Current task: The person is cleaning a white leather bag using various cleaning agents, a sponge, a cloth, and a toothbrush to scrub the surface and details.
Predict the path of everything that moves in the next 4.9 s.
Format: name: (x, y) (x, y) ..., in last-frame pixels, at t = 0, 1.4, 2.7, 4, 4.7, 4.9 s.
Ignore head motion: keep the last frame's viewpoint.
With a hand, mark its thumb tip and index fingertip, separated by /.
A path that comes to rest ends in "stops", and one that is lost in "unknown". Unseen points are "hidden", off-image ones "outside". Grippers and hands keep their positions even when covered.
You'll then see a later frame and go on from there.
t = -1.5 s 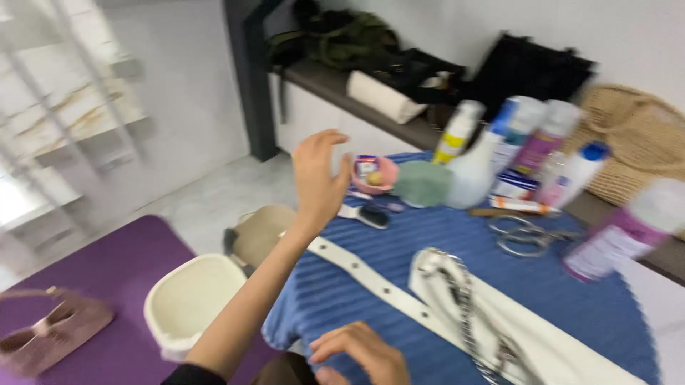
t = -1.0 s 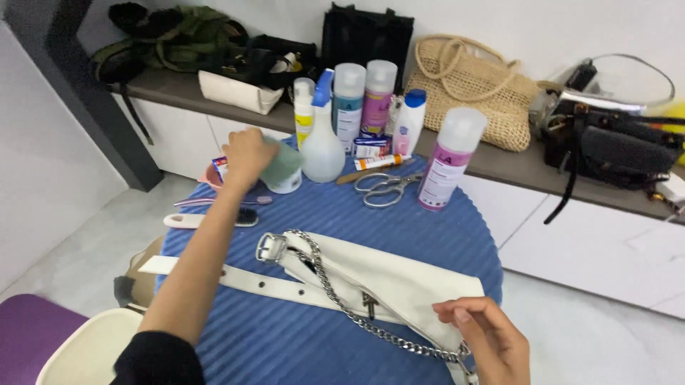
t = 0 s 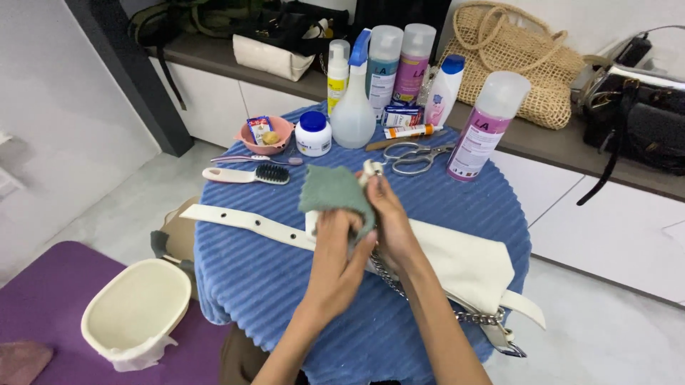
green-grey cleaning cloth: (335, 195) (360, 192) (342, 223) (336, 197) (439, 104) (471, 118)
white leather bag with chain: (433, 257) (440, 266) (429, 262) (435, 251) (429, 157) (457, 150)
left hand: (372, 234)/(362, 235) (348, 224)/(356, 207) (342, 199)/(326, 206) (333, 201)/(336, 168) (454, 147)/(458, 129) (489, 176)/(496, 161)
right hand: (369, 172)/(352, 170) (355, 231)/(353, 199) (339, 192)/(336, 198) (333, 204)/(336, 166) (515, 87)/(516, 43) (560, 102)/(564, 42)

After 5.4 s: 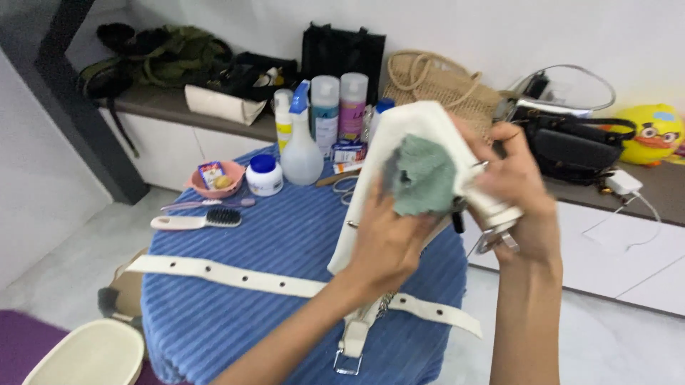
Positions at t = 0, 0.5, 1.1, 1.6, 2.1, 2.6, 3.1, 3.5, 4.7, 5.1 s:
green-grey cleaning cloth: (422, 175) (417, 143) (369, 189) (390, 252) (408, 296) (333, 265) (421, 287) (429, 296) (303, 237) (303, 240)
white leather bag with chain: (394, 198) (415, 215) (414, 186) (347, 241) (354, 260) (355, 275) (339, 268) (337, 271) (347, 277) (347, 277)
left hand: (432, 217)/(439, 205) (420, 192)/(435, 175) (368, 220)/(377, 203) (382, 290)/(388, 298) (405, 332)/(420, 328) (317, 241)/(306, 262) (412, 308)/(444, 301) (410, 295)/(451, 288) (335, 225)/(332, 241) (304, 230)/(319, 236)
right hand: (476, 186)/(492, 138) (449, 197)/(460, 121) (471, 170)/(466, 140) (415, 274)/(407, 277) (442, 293)/(403, 285) (409, 313)/(407, 292) (393, 325)/(390, 311) (394, 323)/(386, 314) (400, 321)/(405, 293) (404, 319)/(407, 296)

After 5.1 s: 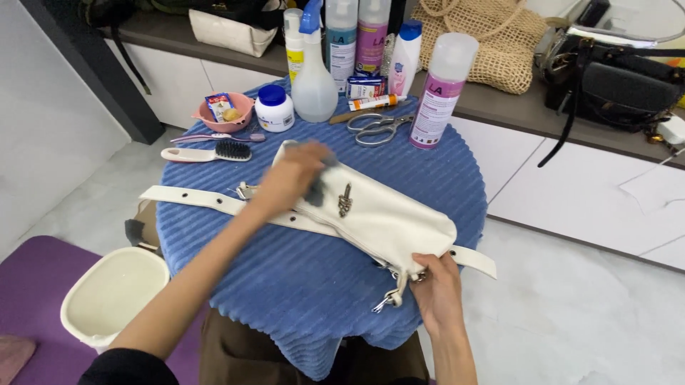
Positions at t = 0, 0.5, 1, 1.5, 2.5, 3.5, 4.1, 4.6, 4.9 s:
green-grey cleaning cloth: (314, 173) (317, 154) (314, 147) (298, 156) (286, 178) (266, 203) (284, 165) (291, 176) (293, 156)
white leather bag with chain: (359, 212) (359, 211) (371, 198) (372, 198) (376, 196) (364, 194) (374, 195) (371, 178) (366, 190)
left hand: (315, 162)/(331, 170) (327, 159)/(325, 131) (312, 159)/(316, 146) (291, 162)/(297, 153) (275, 189)/(279, 175) (252, 212)/(277, 196) (266, 181)/(282, 149) (269, 188)/(292, 159) (271, 177)/(293, 134)
right hand: (415, 254)/(420, 233) (334, 171)/(341, 149) (353, 147)/(352, 155) (359, 149)/(356, 156) (362, 146)/(360, 156) (265, 175)/(290, 168) (323, 129)/(312, 139) (352, 76)/(355, 97) (328, 90)/(340, 105)

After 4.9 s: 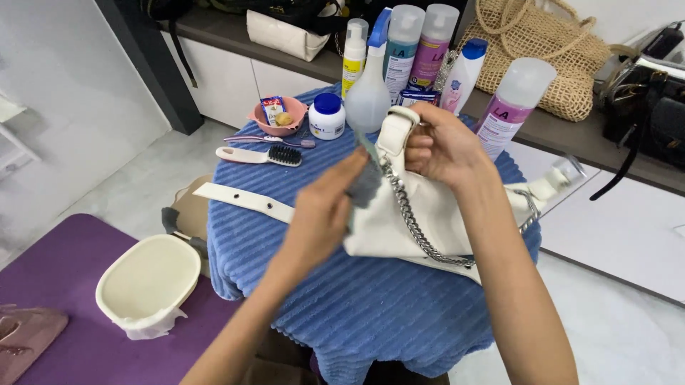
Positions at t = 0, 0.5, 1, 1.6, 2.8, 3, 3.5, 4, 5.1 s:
green-grey cleaning cloth: (365, 176) (349, 217) (345, 212) (366, 136) (459, 256) (412, 141) (446, 259) (377, 150) (332, 171)
white leather bag with chain: (430, 216) (438, 203) (423, 203) (422, 234) (436, 203) (441, 207) (451, 202) (427, 235) (387, 243)
left hand: (339, 195)/(369, 155) (339, 232)/(349, 195) (353, 227)/(335, 207) (357, 148)/(367, 121) (421, 275)/(478, 250) (385, 165)/(416, 130) (431, 301)/(464, 257) (393, 170)/(398, 160) (335, 182)/(337, 160)
right hand: (402, 110)/(413, 127) (374, 120)/(361, 144) (430, 209)/(431, 199) (428, 227)/(438, 237) (465, 201)/(449, 202) (467, 201)/(449, 199) (481, 197)/(465, 194) (465, 206)/(432, 221) (382, 182)/(384, 184)

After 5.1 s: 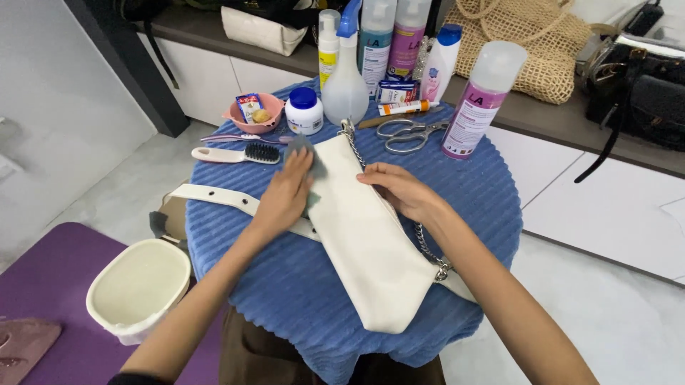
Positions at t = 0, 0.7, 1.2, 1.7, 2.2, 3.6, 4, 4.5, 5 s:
green-grey cleaning cloth: (306, 166) (327, 155) (361, 213) (352, 212) (433, 283) (390, 237) (412, 250) (412, 259) (385, 196)
white leather bag with chain: (364, 235) (365, 237) (358, 231) (367, 243) (365, 233) (403, 239) (405, 230) (408, 229) (412, 236)
left hand: (309, 177)/(311, 154) (361, 153)/(363, 134) (366, 244)/(388, 211) (360, 235)/(356, 195) (432, 320)/(457, 281) (428, 189)/(402, 209) (465, 254)/(449, 243) (466, 255)/(452, 244) (413, 175)/(443, 175)
right hand: (356, 175)/(360, 176) (381, 151)/(358, 154) (383, 150)/(353, 168) (412, 240)/(404, 257) (432, 215)/(408, 227) (482, 301)/(442, 217) (490, 283)/(492, 271) (500, 292)/(500, 295) (508, 312)/(470, 293)

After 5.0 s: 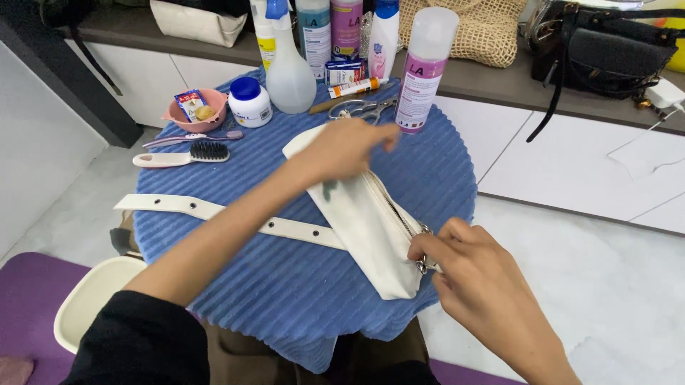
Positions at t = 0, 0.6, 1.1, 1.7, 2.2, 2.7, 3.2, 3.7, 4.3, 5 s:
green-grey cleaning cloth: (333, 179) (324, 133) (342, 148) (346, 156) (314, 115) (315, 161) (225, 112) (225, 176) (292, 220) (297, 222)
white leather bag with chain: (361, 214) (360, 207) (364, 215) (370, 215) (372, 210) (358, 105) (330, 158) (329, 181) (331, 200) (338, 204)
left hand: (358, 153)/(387, 149) (340, 81)/(328, 77) (350, 157)/(351, 139) (350, 174)/(345, 171) (335, 135)/(339, 107) (301, 186)/(305, 139) (196, 83)/(211, 54) (259, 188)/(280, 148) (301, 221)/(312, 190) (297, 215)/(282, 207)
right hand: (455, 274)/(417, 261) (421, 288)/(406, 229) (391, 188)/(385, 182) (353, 132)/(343, 146) (378, 108)/(336, 122) (468, 24)/(367, 26) (342, 192)/(343, 129) (277, 250)/(287, 181) (247, 301)/(268, 222) (332, 233)/(334, 216)

